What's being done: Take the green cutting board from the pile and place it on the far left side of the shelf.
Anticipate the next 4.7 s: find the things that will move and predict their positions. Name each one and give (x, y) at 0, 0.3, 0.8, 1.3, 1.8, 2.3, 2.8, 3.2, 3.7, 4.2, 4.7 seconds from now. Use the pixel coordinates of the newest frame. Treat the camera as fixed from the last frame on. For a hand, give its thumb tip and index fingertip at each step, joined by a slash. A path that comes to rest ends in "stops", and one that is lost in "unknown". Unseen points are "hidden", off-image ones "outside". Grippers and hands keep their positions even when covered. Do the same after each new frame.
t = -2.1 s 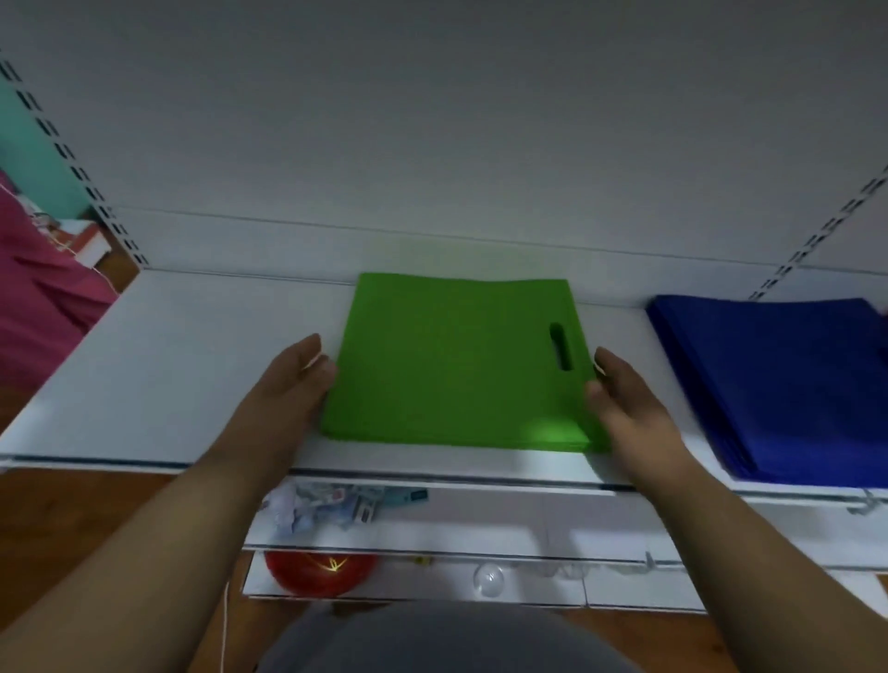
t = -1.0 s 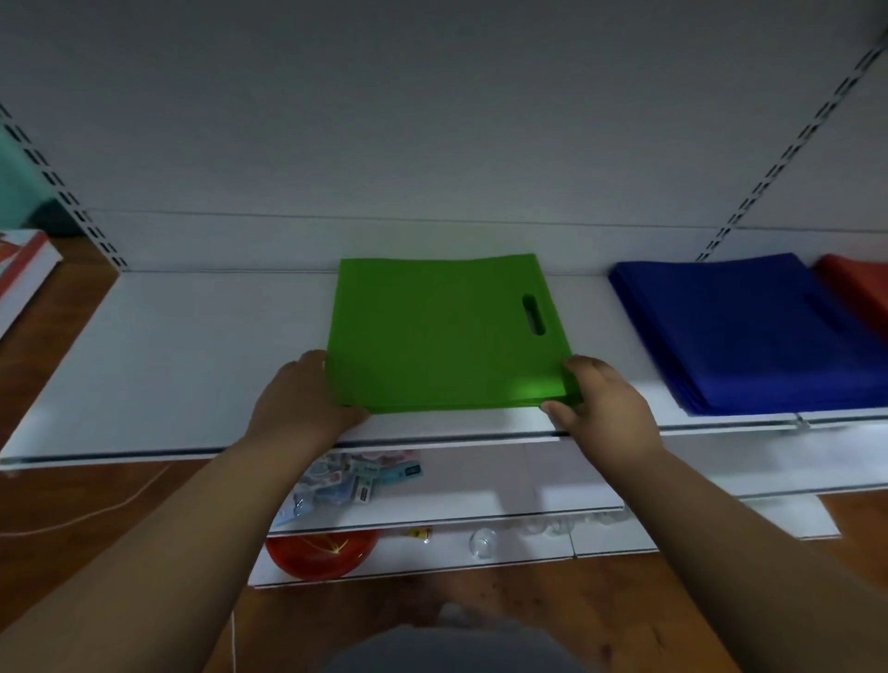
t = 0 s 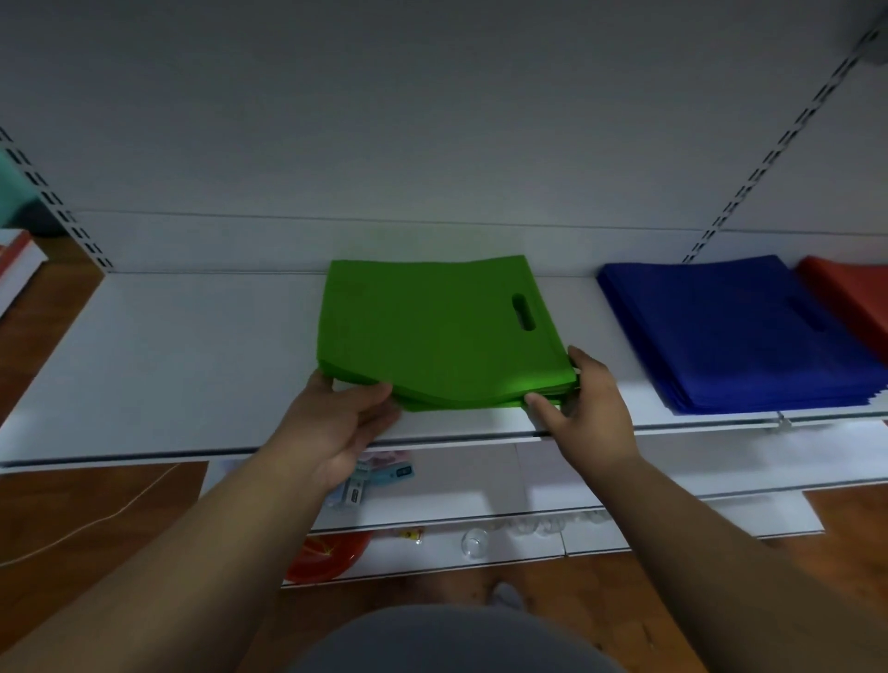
left hand: (388, 393)/(369, 359) (395, 385)/(383, 364) (394, 368)/(388, 351) (443, 394)/(426, 358) (464, 398)/(455, 372) (461, 398)/(454, 374) (370, 409)/(339, 376) (362, 408)/(340, 352) (357, 389)/(343, 363) (351, 363)/(361, 359) (345, 376)/(351, 368)
right hand: (530, 395)/(558, 348) (530, 405)/(548, 353) (529, 407)/(553, 350) (532, 393)/(563, 342) (541, 394)/(557, 350) (543, 405)/(552, 365) (540, 405)/(560, 354) (540, 405)/(555, 355) (526, 411)/(569, 348) (439, 373)/(403, 396) (539, 347)/(531, 344)

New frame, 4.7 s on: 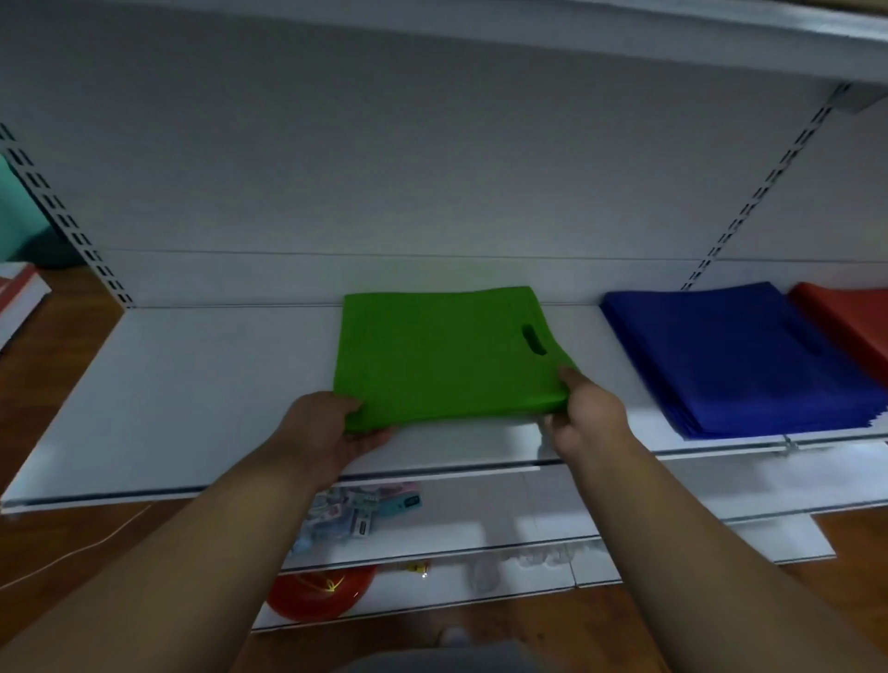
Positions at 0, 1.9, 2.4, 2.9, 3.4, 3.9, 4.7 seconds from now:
left hand: (365, 406)/(371, 397) (337, 311)/(337, 309) (332, 308)/(338, 300) (327, 315)/(340, 309) (330, 328)/(341, 328) (330, 349)/(341, 341) (331, 359)/(334, 350)

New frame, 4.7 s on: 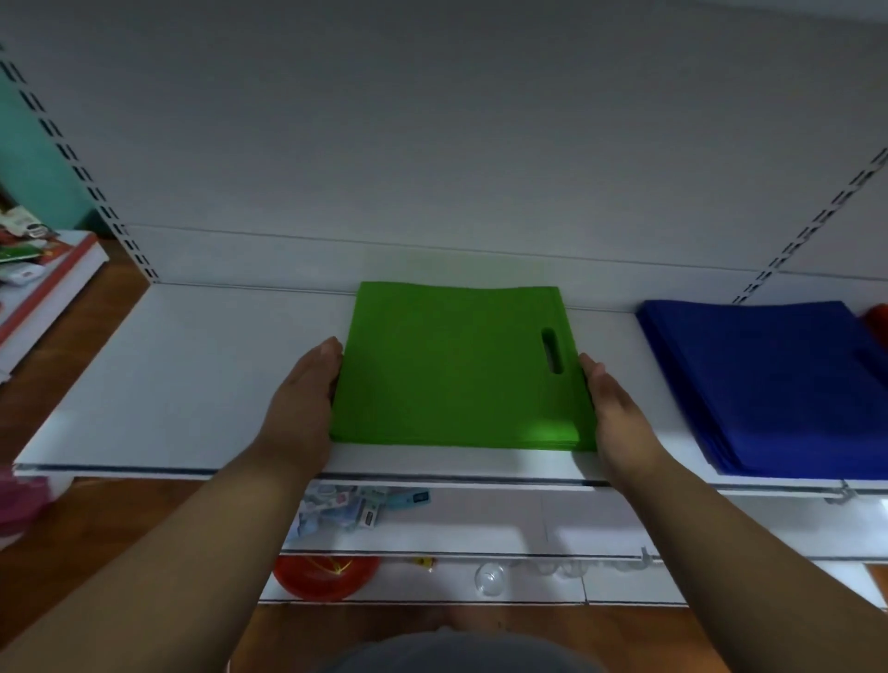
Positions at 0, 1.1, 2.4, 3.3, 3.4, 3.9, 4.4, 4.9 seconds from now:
left hand: (334, 351)/(340, 341) (422, 326)/(407, 290) (420, 328)/(400, 287) (421, 330)/(400, 290) (418, 326)/(398, 285) (435, 391)/(442, 345) (433, 392)/(438, 341) (433, 390)/(432, 339)
right hand: (588, 358)/(552, 359) (445, 361)/(460, 321) (478, 324)/(511, 286) (467, 369)/(487, 328) (467, 365)/(486, 326) (466, 372)/(484, 331) (484, 372)/(509, 326) (503, 365)/(540, 326)

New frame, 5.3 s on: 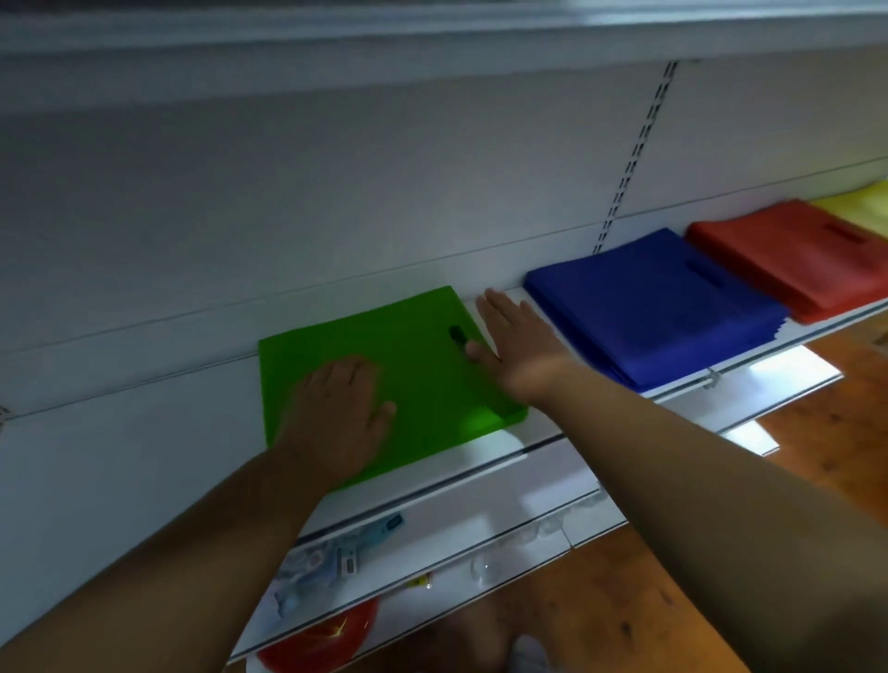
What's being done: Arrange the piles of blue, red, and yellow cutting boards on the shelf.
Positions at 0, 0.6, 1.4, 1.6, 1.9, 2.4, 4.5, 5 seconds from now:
stack of blue flat bags with handle slots: (652, 307) (652, 307) (662, 295) (643, 295) (640, 299) (637, 306) (613, 322) (621, 313)
left hand: (390, 401)/(371, 369) (618, 361)/(602, 335) (629, 307)/(632, 303) (618, 307)/(622, 302) (612, 321)/(610, 323) (608, 337)/(594, 341) (545, 280)/(567, 284) (573, 315)/(579, 328)
right hand: (470, 338)/(481, 292) (667, 309)/(658, 269) (702, 356)/(661, 301) (724, 335)/(701, 303) (745, 313)/(745, 278) (757, 301)/(756, 259) (706, 232)/(682, 235) (742, 271)/(709, 287)

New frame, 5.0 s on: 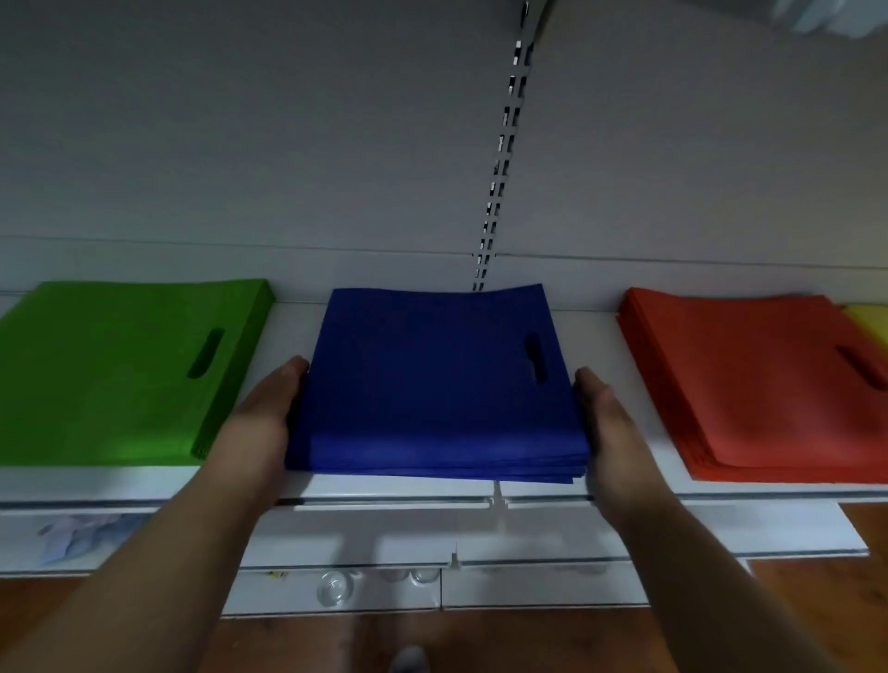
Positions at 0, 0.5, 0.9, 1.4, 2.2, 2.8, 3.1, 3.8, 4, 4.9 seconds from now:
stack of blue flat bags with handle slots: (437, 379) (433, 384) (429, 381) (428, 382) (424, 374) (429, 368) (425, 362) (434, 376) stops
left hand: (313, 363)/(340, 381) (291, 367)/(307, 373) (290, 389)/(307, 398) (324, 414)/(339, 413) (324, 374)/(348, 376) (348, 399)/(347, 374) (343, 412)/(342, 387) (343, 352)/(338, 363) (328, 363)/(332, 356) (311, 321)/(335, 330)
right hand: (581, 377)/(546, 384) (562, 405)/(546, 389) (515, 475)/(547, 374) (516, 469)/(549, 385) (480, 462)/(500, 443) (520, 424)/(500, 426) (553, 384)/(550, 373) (524, 350)/(521, 365) (531, 360)/(527, 356) (568, 315)/(527, 322)

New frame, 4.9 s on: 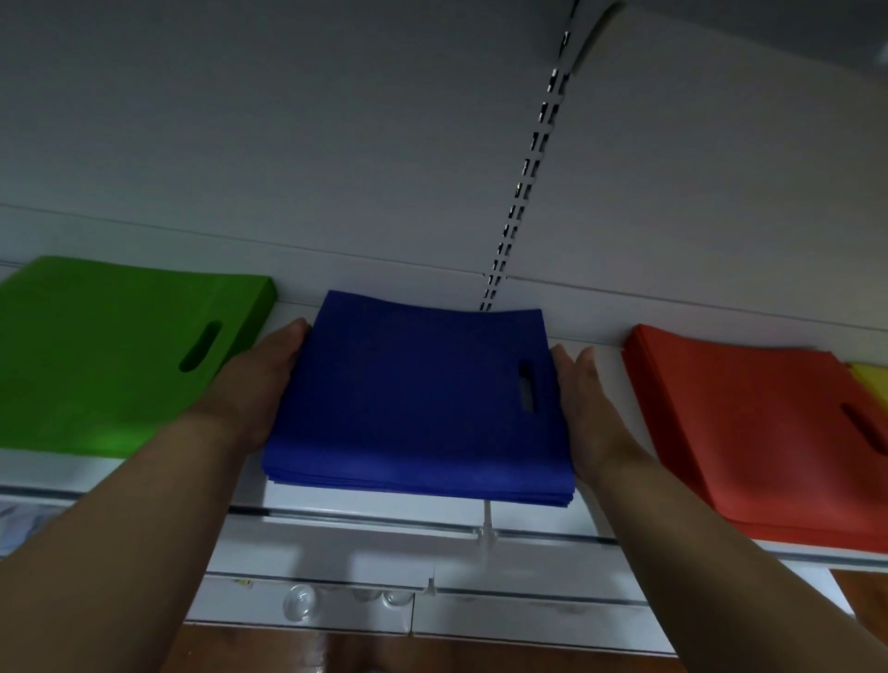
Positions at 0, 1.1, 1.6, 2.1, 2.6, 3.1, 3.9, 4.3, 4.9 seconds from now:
right hand: (576, 347)/(532, 349) (605, 396)/(545, 378) (525, 471)/(548, 408) (510, 501)/(545, 411) (497, 497)/(531, 419) (506, 502)/(534, 421) (432, 533)/(442, 508) (423, 538)/(441, 502) (423, 527)/(442, 494)

